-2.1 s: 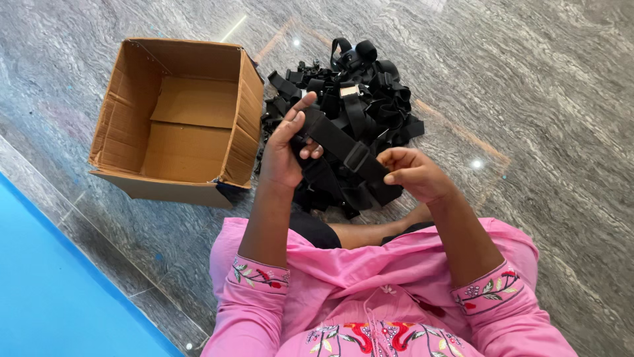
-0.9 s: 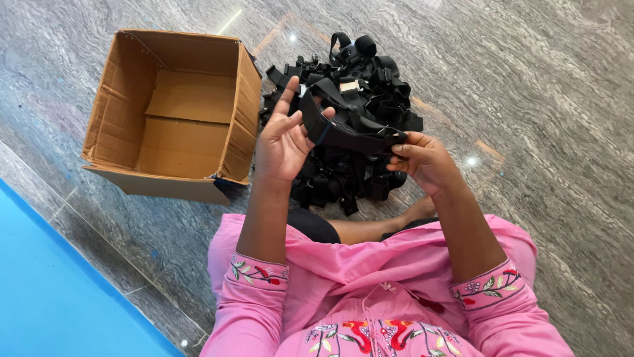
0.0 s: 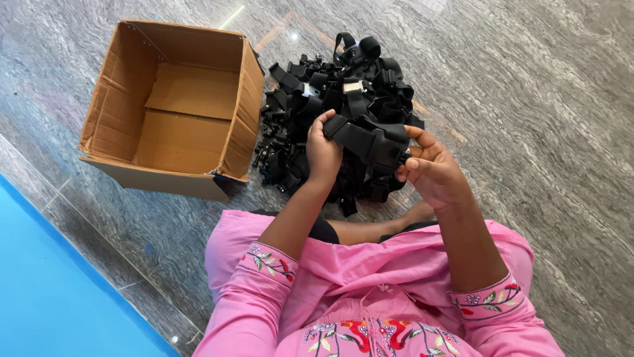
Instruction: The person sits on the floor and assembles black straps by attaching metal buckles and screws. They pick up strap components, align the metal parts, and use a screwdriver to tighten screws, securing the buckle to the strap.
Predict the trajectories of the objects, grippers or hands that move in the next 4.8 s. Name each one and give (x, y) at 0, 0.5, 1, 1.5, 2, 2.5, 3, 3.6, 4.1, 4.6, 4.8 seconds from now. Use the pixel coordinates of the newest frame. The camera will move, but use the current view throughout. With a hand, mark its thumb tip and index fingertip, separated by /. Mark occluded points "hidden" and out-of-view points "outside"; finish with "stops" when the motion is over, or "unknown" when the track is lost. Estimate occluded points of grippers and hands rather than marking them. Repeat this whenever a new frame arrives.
black head strap with mount: (369, 142) (391, 125) (411, 132) (399, 133) (375, 132) (381, 156) (277, 96) (290, 101) (294, 100) (255, 77) (258, 83)
black elastic strap bundle: hidden hidden hidden hidden hidden hidden (392, 131) (426, 117) (447, 108) (434, 118) (434, 118)
pile of black straps: (339, 119) (339, 119) (339, 119) (339, 119) (339, 119) (339, 119) (339, 119) (339, 119) (339, 119) (339, 119) (343, 101)
left hand: (342, 128)/(333, 109) (331, 108)/(349, 94) (354, 169)/(365, 110) (346, 132)/(348, 114) (323, 126)/(326, 121) (388, 175)/(385, 129) (285, 99)/(270, 84) (294, 101)/(279, 79) (284, 94)/(281, 84) (254, 84)/(245, 65) (248, 80)/(251, 68)
right hand: (411, 162)/(400, 130) (474, 132)/(447, 114) (483, 125)/(470, 106) (479, 110)/(467, 104) (428, 135)/(424, 118) (401, 156)/(391, 139) (369, 154)/(371, 138) (433, 122)/(438, 126) (451, 106)/(458, 97) (338, 176)/(333, 157) (312, 202)/(292, 192)

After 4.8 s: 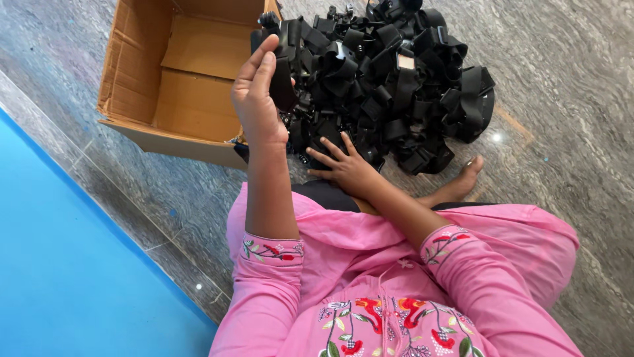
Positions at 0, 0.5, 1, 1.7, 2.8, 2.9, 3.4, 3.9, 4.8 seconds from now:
black head strap with mount: (279, 60) (286, 65) (298, 71) (308, 86) (316, 80) (315, 82) (312, 83) (316, 89) (311, 88)
pile of black straps: (378, 87) (396, 84) (396, 82) (411, 100) stops
left hand: (268, 56)/(272, 40) (269, 62)/(273, 47) (277, 74)/(276, 40) (293, 78)/(294, 50) (293, 72)/(295, 45) (292, 73)/(294, 46) (289, 76)/(291, 49) (293, 77)/(294, 53) (287, 77)/(287, 53)
right hand: (330, 184)/(310, 173) (395, 131)/(392, 135) (415, 94)/(420, 91) (320, 187)/(318, 188) (343, 197)/(350, 208) (345, 194)/(352, 206) (399, 215)/(400, 219) (341, 259)/(349, 240) (337, 250)/(346, 252)

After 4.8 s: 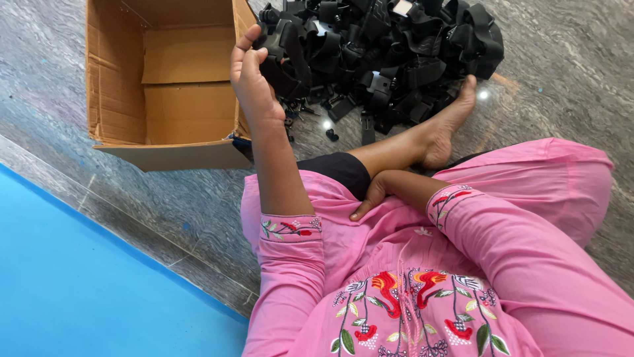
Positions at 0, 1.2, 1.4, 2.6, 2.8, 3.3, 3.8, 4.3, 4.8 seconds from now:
black head strap with mount: (284, 55) (325, 65) (327, 73) (282, 143) (282, 143) (282, 143) (352, 80) (373, 75) (270, 87)
open cardboard box: (173, 77) (173, 77) (173, 77) (185, 81) (189, 83) (193, 93) (184, 97) stops
black phone clamp: (368, 129) (368, 129) (368, 129) (361, 121) (360, 118) (368, 111) (401, 68) (389, 67) (378, 66)
left hand: (262, 53)/(255, 28) (301, 44)/(303, 30) (306, 46)/(307, 28) (252, 99)/(255, 101) (267, 106)/(267, 107) (273, 103)/(254, 100) (328, 50)/(340, 34) (373, 79)/(371, 41) (265, 100)/(258, 72)
right hand: (355, 219)/(366, 221) (377, 222)/(375, 213) (380, 183)/(387, 180) (373, 153)/(367, 142) (373, 146)/(364, 138) (367, 115)/(364, 116) (395, 73)/(394, 59) (394, 78)/(395, 45) (398, 196)/(390, 171)

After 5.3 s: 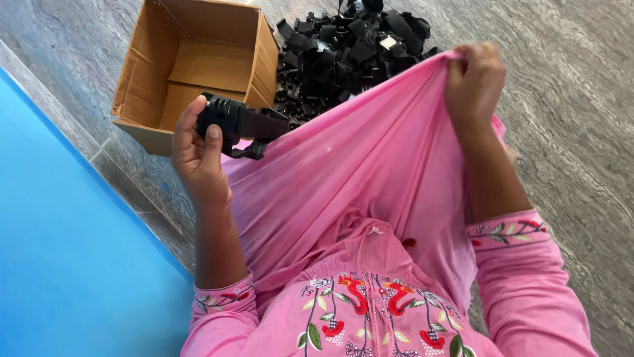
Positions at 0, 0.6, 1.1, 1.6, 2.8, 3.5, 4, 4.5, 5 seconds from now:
black head strap with mount: (236, 123) (298, 48) (263, 42) (266, 46) (297, 61) (317, 77) (328, 85) (329, 83) (322, 80)
black phone clamp: (371, 82) (371, 82) (371, 82) (371, 82) (371, 82) (373, 79) (381, 49) (382, 40) (340, 37)
small black mount adapter: (313, 132) (313, 132) (313, 132) (313, 132) (397, 73) hidden hidden hidden hidden
left hand: (217, 127)/(201, 103) (284, 43)/(277, 18) (249, 39)/(251, 29) (247, 40)/(249, 31) (271, 57)/(279, 36) (307, 70)/(305, 47) (325, 87)/(325, 61) (328, 79)/(330, 73) (323, 69)/(324, 70)
right hand: (458, 51)/(456, 48) (335, 159)/(341, 161) (339, 139)/(345, 142) (323, 148)/(329, 148) (394, 72)/(392, 61) (374, 102)/(376, 81) (389, 72)/(393, 55) (391, 72)/(388, 42) (383, 106)/(378, 88)

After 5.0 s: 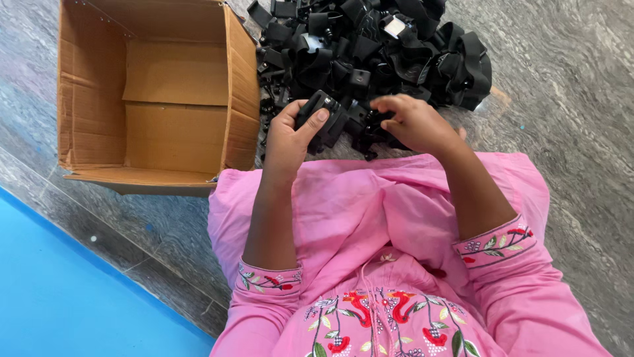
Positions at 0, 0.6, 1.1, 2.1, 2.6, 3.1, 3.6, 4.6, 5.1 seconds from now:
black head strap with mount: (323, 119) (316, 111) (305, 110) (306, 108) (306, 109) (303, 109) (301, 106) (308, 110) (314, 117)
small black thumb screw: hidden hidden hidden hidden hidden hidden hidden (334, 149) (354, 111)
left hand: (325, 110)/(324, 108) (316, 100)/(316, 98) (303, 96)/(305, 93) (305, 97)/(306, 93) (304, 98)/(304, 92) (303, 100)/(302, 96) (301, 97)/(301, 93) (304, 101)/(306, 93) (296, 99)/(291, 78)
right hand: (389, 127)/(381, 106) (401, 163)/(406, 157) (398, 159)/(399, 156) (370, 145)/(382, 152) (372, 134)/(372, 123) (405, 105)/(396, 88) (366, 181)/(362, 182) (345, 165)/(345, 163) (353, 118)/(349, 105)

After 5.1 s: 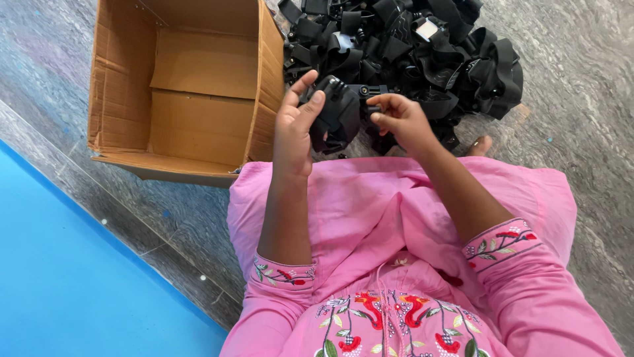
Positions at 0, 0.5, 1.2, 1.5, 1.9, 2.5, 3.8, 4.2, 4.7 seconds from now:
black head strap with mount: (334, 113) (306, 99) (314, 105) (320, 117) (321, 117) (324, 124) (309, 106) (316, 107) (318, 105)
black phone clamp: (369, 91) (369, 91) (369, 91) (369, 91) (369, 91) (357, 99) (412, 71) (416, 74) hidden
small black thumb screw: (372, 109) (391, 103) hidden hidden hidden hidden hidden hidden hidden
black strap with buckle: hidden hidden hidden hidden hidden hidden (390, 115) (383, 110) (426, 78)
left hand: (318, 94)/(314, 72) (288, 87)/(287, 71) (291, 87)/(293, 72) (300, 90)/(305, 78) (302, 91)/(307, 77) (314, 97)/(321, 88) (279, 83)/(285, 74) (291, 86)/(296, 75) (302, 89)/(305, 75)
right hand: (371, 116)/(368, 102) (390, 109)/(383, 103) (354, 146)/(350, 142) (392, 92)/(391, 88) (370, 111)/(371, 83) (370, 109)/(368, 85) (409, 95)/(413, 79) (378, 128)/(373, 118) (459, 70)/(448, 67)

